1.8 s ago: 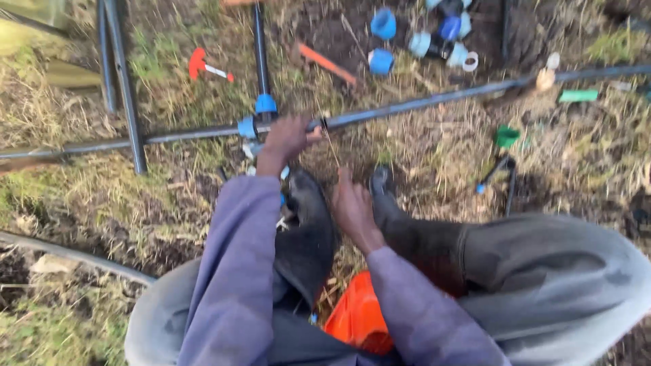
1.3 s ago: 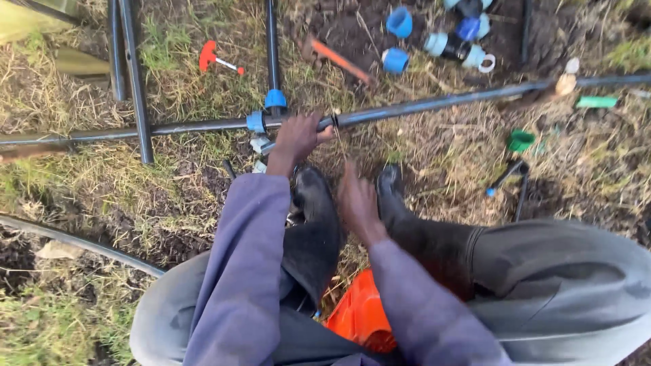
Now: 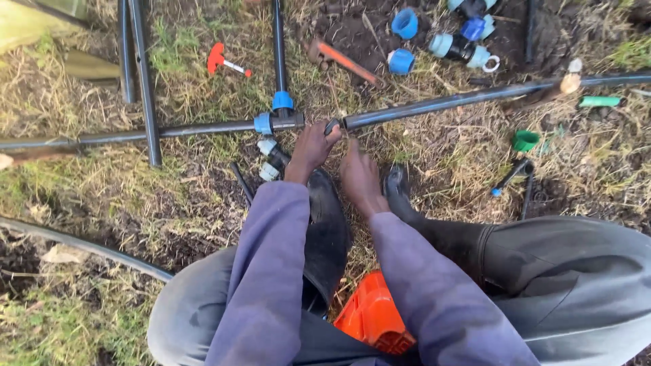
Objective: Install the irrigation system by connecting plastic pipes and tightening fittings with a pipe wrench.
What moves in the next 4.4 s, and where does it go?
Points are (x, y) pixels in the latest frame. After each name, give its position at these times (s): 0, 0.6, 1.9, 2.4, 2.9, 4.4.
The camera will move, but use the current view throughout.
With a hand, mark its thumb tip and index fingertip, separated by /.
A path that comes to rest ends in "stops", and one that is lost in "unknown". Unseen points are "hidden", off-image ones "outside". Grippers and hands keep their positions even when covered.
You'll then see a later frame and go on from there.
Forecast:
orange hacksaw blade: (347, 134) (361, 167) hidden hidden (424, 179) (395, 133)
short black pipe offcut: (331, 127) (310, 132) (232, 31) (248, 62) (181, 42) (192, 40)
long black pipe with blue stripe: (488, 95) (488, 95) (488, 95) (488, 95) (488, 95) (382, 73)
left hand: (344, 131)/(332, 141) (312, 123)/(318, 136) (249, 38)/(241, 11) (248, 55)/(242, 34) (182, 28)/(164, 24) (283, 100)/(285, 117)
right hand: (344, 146)/(338, 162) (382, 210)/(380, 208) unknown

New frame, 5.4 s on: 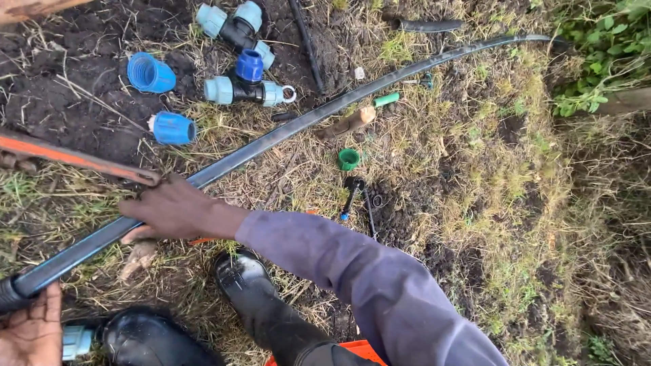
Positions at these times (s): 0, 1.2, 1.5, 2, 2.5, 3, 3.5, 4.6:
long black pipe with blue stripe: (275, 135) (206, 182) (206, 182) (214, 173) (225, 167) (210, 175) (193, 181) (190, 177)
black tee fitting with blue nuts and attached pipes: (8, 293) outside outside outside outside outside outside outside
left hand: outside/(11, 296) outside outside outside outside outside outside outside
right hand: (130, 239)/(139, 215) (128, 242)/(137, 211) (126, 238)/(136, 209) (148, 228)/(162, 203) (150, 226)/(165, 198) (124, 242)/(143, 208) (119, 244)/(145, 212) (118, 242)/(139, 213)

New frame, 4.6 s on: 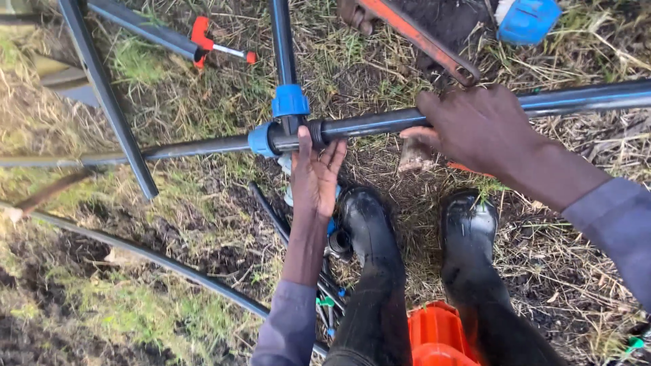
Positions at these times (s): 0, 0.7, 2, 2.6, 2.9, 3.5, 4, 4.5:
long black pipe with blue stripe: (524, 104) (522, 98) (555, 101) (556, 92) (552, 97) (443, 117) (441, 125) (446, 124)
black tee fitting with blue nuts and attached pipes: (292, 133) (288, 135) (281, 139) (275, 138) (277, 141) (287, 144) (295, 143) (295, 142)
left hand: (299, 139)/(304, 138) (298, 139)/(305, 137) (292, 143)/(306, 129) (289, 148)/(306, 134) (300, 152)/(307, 135) (315, 154)/(309, 139) (315, 152)/(306, 140) (319, 148)/(303, 139)
right hand: (415, 145)/(442, 123) (414, 133)/(436, 119) (421, 147)/(461, 113) (428, 133)/(457, 99) (448, 134)/(473, 109) (436, 143)/(457, 111) (431, 149)/(447, 135) (433, 151)/(446, 134)

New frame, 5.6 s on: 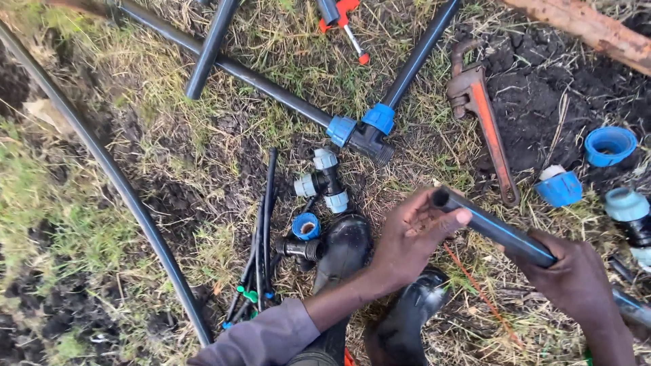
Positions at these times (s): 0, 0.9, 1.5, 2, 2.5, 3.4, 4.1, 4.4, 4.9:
long black pipe with blue stripe: (529, 249) (581, 290) (597, 287) (580, 273) outside (619, 301) (616, 307) stops
orange pipe wrench: (484, 120) (484, 120) (484, 120) (484, 120) (484, 120) (484, 120) (491, 117) (609, 215) (557, 311)
left hand: (462, 221)/(463, 207) (463, 258)/(466, 235) (472, 221)/(469, 200) (504, 248)/(496, 220) (575, 292)/(568, 295) (524, 266)/(531, 251) (517, 271)/(517, 258) (511, 279)/(515, 264) (517, 283)/(525, 262)
right hand: (515, 262)/(514, 250) (534, 260)/(546, 281) (518, 265)/(520, 246) (537, 285)/(539, 261) (567, 283)/(585, 312) (527, 291)/(527, 268) (484, 171)/(487, 178) (544, 315)/(551, 320) (509, 337)/(513, 352)

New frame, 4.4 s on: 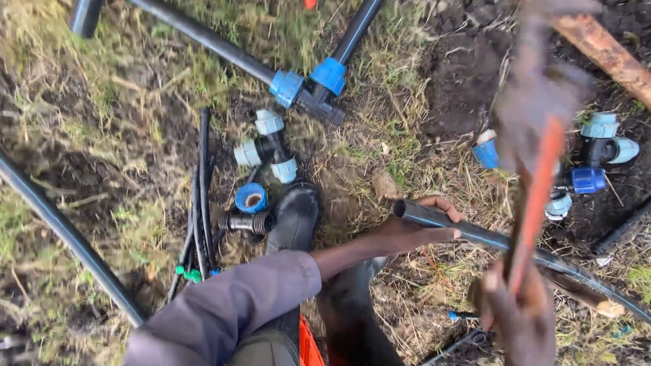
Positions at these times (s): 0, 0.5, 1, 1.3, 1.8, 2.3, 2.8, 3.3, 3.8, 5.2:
long black pipe with blue stripe: (539, 256) (537, 257) (582, 265) (582, 265) (535, 263) (505, 247) (501, 241) (502, 241) (497, 239) (546, 271)
orange pipe wrench: (539, 178) (492, 265) (499, 287) (521, 307) (501, 318) (461, 300) (410, 265) (425, 257) (411, 263) (469, 290)
left hand: (455, 240)/(458, 225) (458, 242)/(466, 222) (469, 248)/(462, 224) (514, 234)/(520, 216) (490, 256)/(486, 238) (484, 245)/(461, 245) (489, 239)/(478, 253) (490, 239)/(468, 249) (489, 237)/(479, 249) (424, 229)/(434, 212)
right hand: (482, 270)/(486, 273) (450, 290)/(452, 303) (456, 306)/(453, 313) (475, 314)/(472, 322) (464, 327)/(458, 334) (447, 323)/(444, 290) (407, 288)/(412, 274) (410, 287)/(411, 287) (403, 286)/(403, 283) (445, 309)/(436, 328)

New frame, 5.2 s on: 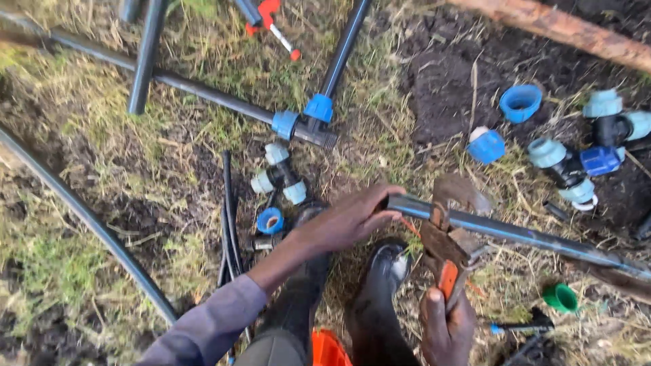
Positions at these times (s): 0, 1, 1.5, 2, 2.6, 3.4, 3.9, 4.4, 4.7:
long black pipe with blue stripe: (519, 235) (496, 232) (493, 226) (496, 234) (498, 237) (503, 233) (582, 239) outside (640, 244)
orange pipe wrench: (450, 264) (439, 271) (425, 259) (425, 261) (425, 250) (437, 248) (508, 254) (482, 261) (495, 268)
left hand: (395, 210)/(405, 195) (381, 216)/(393, 187) (382, 211)/(394, 187) (383, 210)/(395, 191) (383, 213)/(394, 193) (402, 228)/(403, 195) (413, 202)/(435, 187) (451, 199)/(446, 191) (472, 196)/(458, 182)
right hand: (432, 287)/(430, 309) (415, 284)/(414, 307) (410, 274)/(415, 285) (407, 275)/(412, 262) (411, 268)/(414, 272) (420, 277)/(413, 293) (473, 284)/(456, 300) (461, 290)/(446, 292) (476, 295)/(462, 309)

